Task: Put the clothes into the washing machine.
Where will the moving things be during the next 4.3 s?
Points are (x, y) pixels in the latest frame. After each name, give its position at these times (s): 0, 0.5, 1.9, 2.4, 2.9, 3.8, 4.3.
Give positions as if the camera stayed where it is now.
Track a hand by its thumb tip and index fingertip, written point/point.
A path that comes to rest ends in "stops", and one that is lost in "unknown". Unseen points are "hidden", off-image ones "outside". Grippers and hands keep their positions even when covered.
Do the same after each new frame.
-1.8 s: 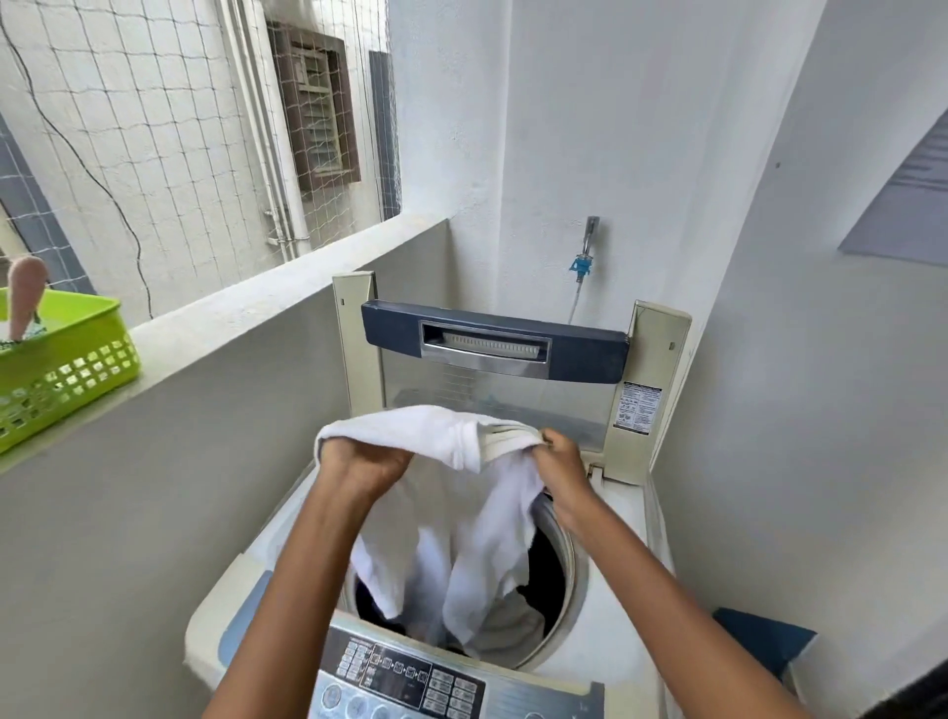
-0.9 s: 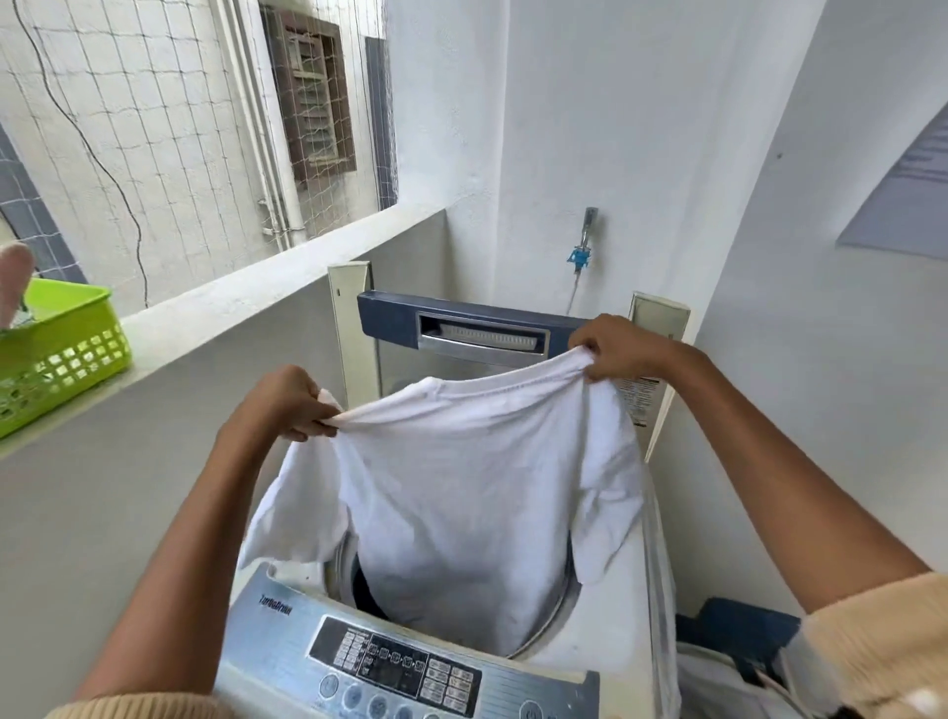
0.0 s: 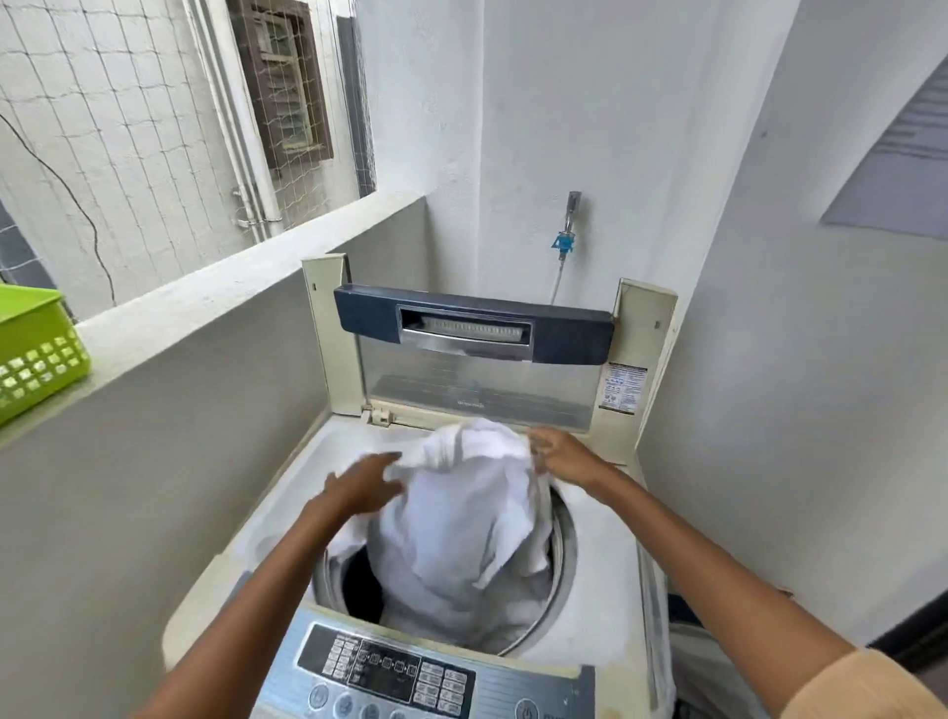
white T-shirt: (456, 531) (483, 593) stops
grey and blue sweatshirt: hidden (712, 699) outside outside (771, 646) (524, 488) (476, 479)
left hand: (400, 479)/(396, 445) (542, 526)/(550, 521) outside (714, 694)/(718, 704) (801, 557)/(771, 568) (434, 439)/(442, 433) (414, 437)/(383, 410)
right hand: (531, 467)/(518, 439) (630, 515)/(617, 510) outside (767, 718)/(764, 698) (849, 576)/(848, 547) (620, 494)/(618, 476) (503, 410)/(479, 380)

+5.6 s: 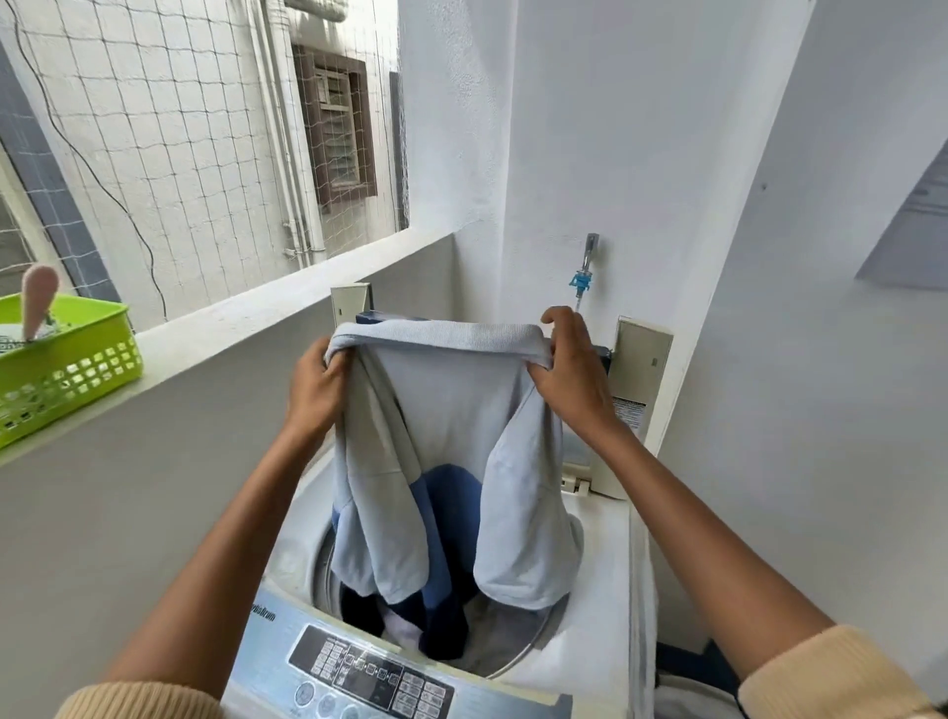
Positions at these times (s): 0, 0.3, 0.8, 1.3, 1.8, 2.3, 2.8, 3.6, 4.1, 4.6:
grey and blue sweatshirt: (449, 467) (437, 470) (459, 477) (463, 603) stops
black collared shirt: outside outside outside outside outside outside outside outside outside (763, 548)
left hand: (346, 343)/(355, 348) (345, 347)/(326, 333) (326, 358)/(324, 360) (390, 478)/(394, 478) (605, 538)/(614, 540) outside outside outside (781, 677)/(772, 683) (721, 409)/(729, 406)
right hand: (532, 360)/(541, 328) (517, 380)/(507, 384) (553, 360)/(558, 375) (541, 486)/(536, 487) (681, 550)/(671, 545) outside outside outside outside/(847, 682) outside/(774, 683)

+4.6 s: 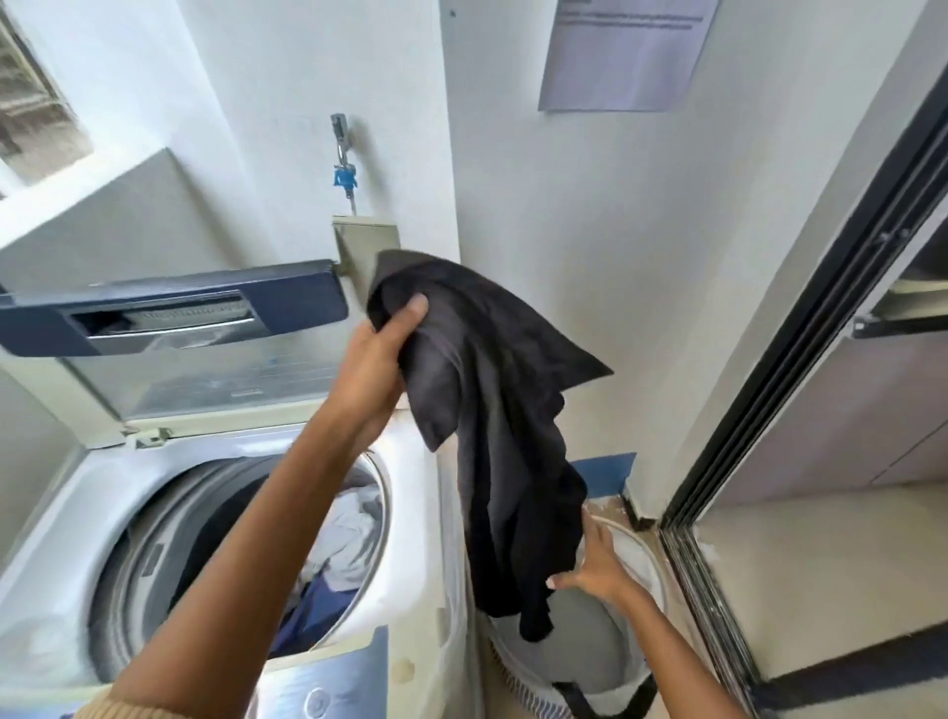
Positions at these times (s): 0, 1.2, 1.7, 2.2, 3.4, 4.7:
black collared shirt: (496, 430) (228, 515) (169, 538) (192, 531) (82, 430) (230, 488)
left hand: (425, 302)/(439, 295) outside outside (32, 440)/(78, 457) outside outside/(9, 440)
right hand: (539, 596)/(575, 506) (297, 427)/(276, 394) (249, 468)/(224, 442) (180, 490)/(170, 484) (106, 107)/(115, 122) (247, 331)/(233, 316)

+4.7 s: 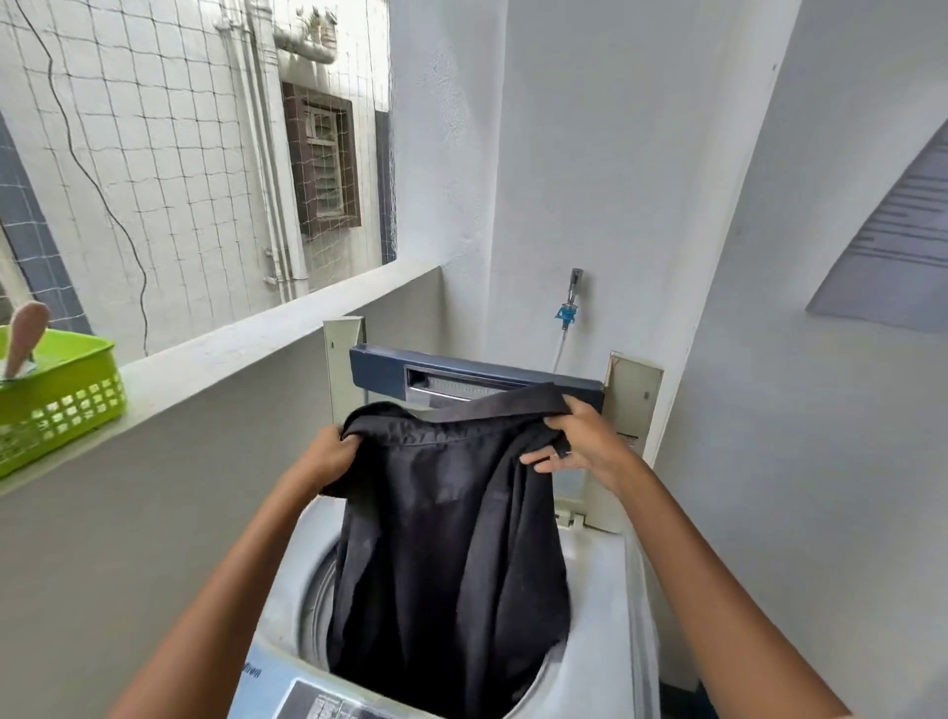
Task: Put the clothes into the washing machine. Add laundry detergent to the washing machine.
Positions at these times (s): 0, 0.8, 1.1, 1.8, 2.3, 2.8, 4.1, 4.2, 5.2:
black collared shirt: (452, 541) (443, 645) stops
left hand: (357, 433)/(364, 445) (414, 574)/(422, 579) (487, 584)/(495, 586) (469, 507)/(471, 474) (420, 531)/(421, 516) (437, 500)/(438, 516) (452, 506)/(455, 517) (453, 508)/(451, 517) (439, 530)/(451, 531)
right hand: (544, 421)/(534, 406) (513, 611)/(506, 602) (543, 618)/(526, 619) (579, 589)/(559, 565) (510, 572)/(504, 551) (497, 533)/(495, 535) (471, 508)/(466, 519) (472, 508)/(468, 519) (464, 532)/(462, 526)

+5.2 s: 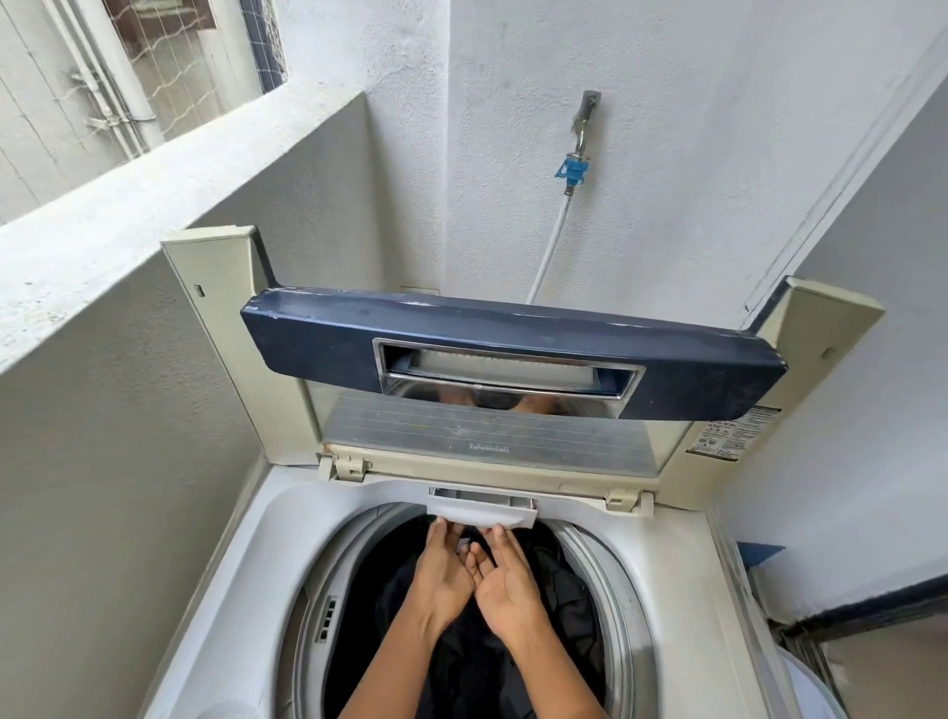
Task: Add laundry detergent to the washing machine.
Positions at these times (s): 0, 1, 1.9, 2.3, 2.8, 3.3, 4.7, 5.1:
white detergent drawer: (481, 510) (467, 541) stops
pink plastic spoon: hidden hidden hidden hidden hidden hidden outside (531, 507)
left hand: (445, 516)/(460, 511) (424, 567)/(440, 557) unknown
right hand: (489, 530)/(485, 522) (486, 607)/(479, 598) unknown

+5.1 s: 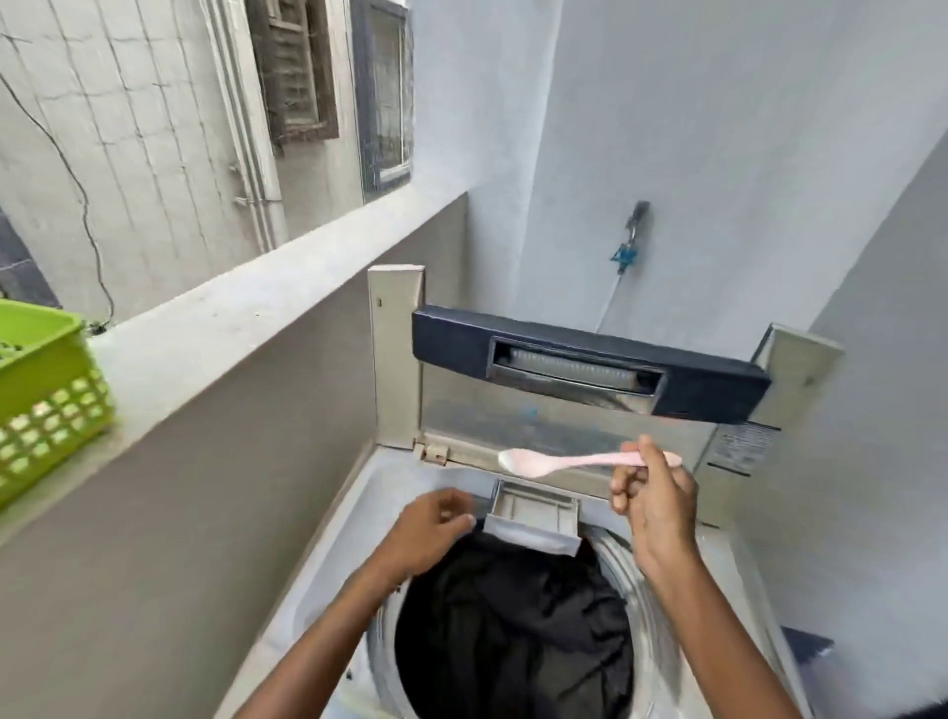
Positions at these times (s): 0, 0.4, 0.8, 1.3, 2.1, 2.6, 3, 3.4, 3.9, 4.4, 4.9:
pink plastic spoon: (585, 460) (577, 513) (558, 530) (557, 457) outside outside outside (14, 314) (32, 303) (300, 300) (590, 453)
left hand: (472, 520)/(481, 515) (504, 574)/(509, 507) (497, 576)/(505, 512) (393, 491)/(400, 470) outside outside outside outside outside outside/(56, 297) (467, 472)/(480, 468)
right hand: (639, 437)/(621, 450) (598, 505)/(584, 509) (558, 541)/(547, 531) (613, 438)/(584, 445) (27, 172)/outside outside outside (72, 252)/(17, 283) (125, 231)/(72, 255) (381, 240)/(347, 263) (658, 428)/(630, 440)

